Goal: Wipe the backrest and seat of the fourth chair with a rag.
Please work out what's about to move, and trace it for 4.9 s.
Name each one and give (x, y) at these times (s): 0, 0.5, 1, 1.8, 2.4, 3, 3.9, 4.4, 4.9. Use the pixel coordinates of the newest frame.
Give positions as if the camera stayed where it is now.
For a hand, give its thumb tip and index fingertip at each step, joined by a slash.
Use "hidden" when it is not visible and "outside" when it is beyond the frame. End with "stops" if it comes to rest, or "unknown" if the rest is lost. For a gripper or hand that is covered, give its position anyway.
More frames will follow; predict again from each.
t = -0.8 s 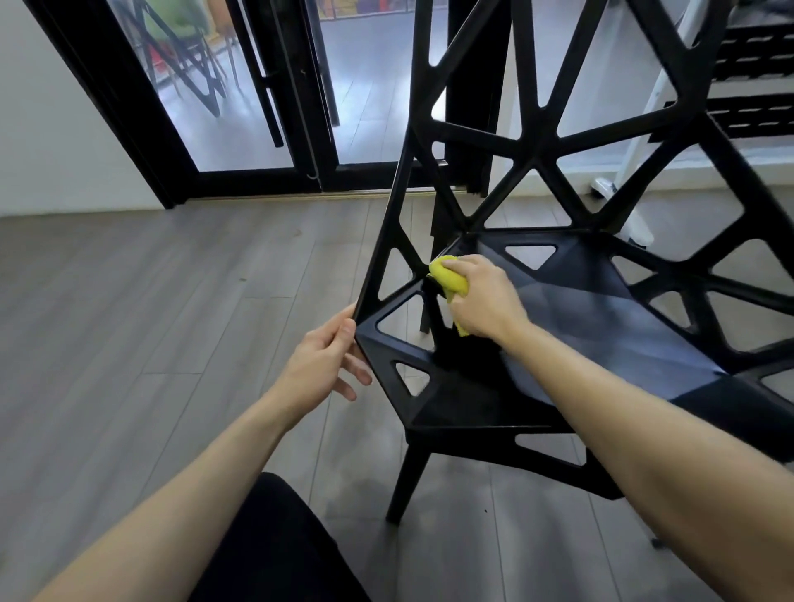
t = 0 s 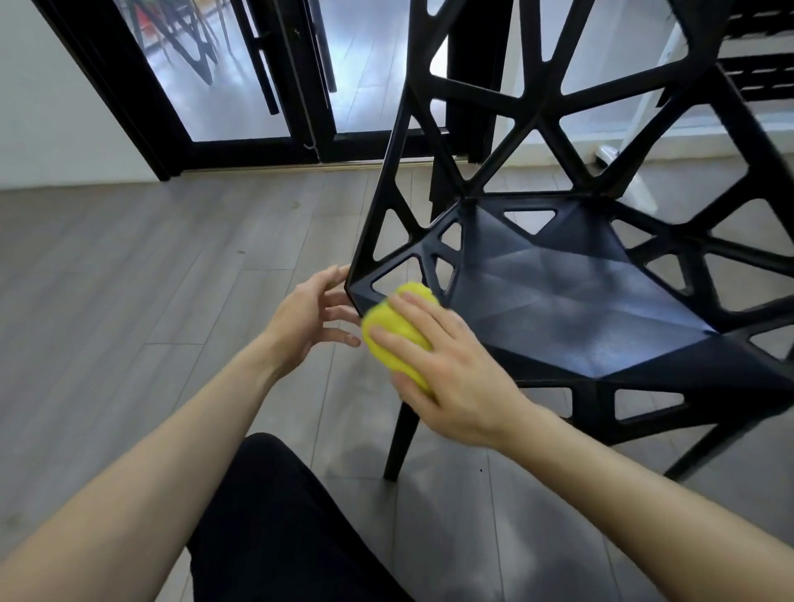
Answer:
yellow rag: (397, 333) (464, 352) (501, 328) (400, 337) (598, 393) (716, 382) (624, 305) (530, 322) (617, 303)
left hand: (343, 269)/(372, 274) (349, 262)/(367, 289) (347, 284)/(374, 306) (356, 312)/(383, 328) (392, 331)/(378, 327) (541, 416)/(523, 393) (519, 353)/(508, 354) (394, 168)/(398, 209) (400, 222)/(416, 251)
right hand: (396, 368)/(383, 327) (462, 389)/(442, 352) (497, 321)/(500, 300) (368, 360)/(389, 314) (582, 397)/(599, 361) (660, 385)/(687, 355) (629, 292)/(611, 277) (508, 344)/(507, 311) (597, 302)/(599, 279)

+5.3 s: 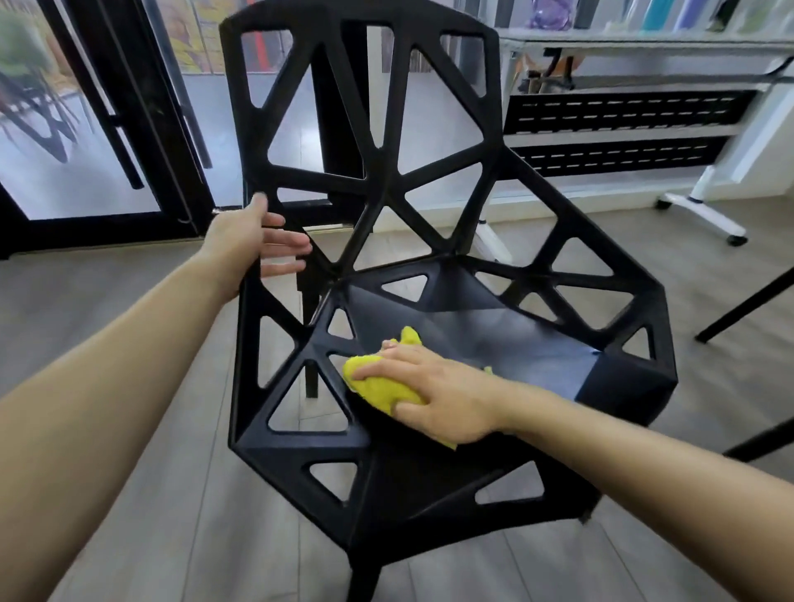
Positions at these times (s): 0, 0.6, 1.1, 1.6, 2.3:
yellow rag: (390, 379) (490, 381) outside hidden hidden
black geometric lattice chair: (407, 283) (415, 269) (479, 140) (590, 144) hidden
left hand: (260, 190)/(281, 227) (256, 248)/(275, 278) (255, 18)/(270, 104) (242, 169)/(267, 214) unknown
right hand: (400, 402)/(363, 367) (488, 414)/(456, 377) unknown

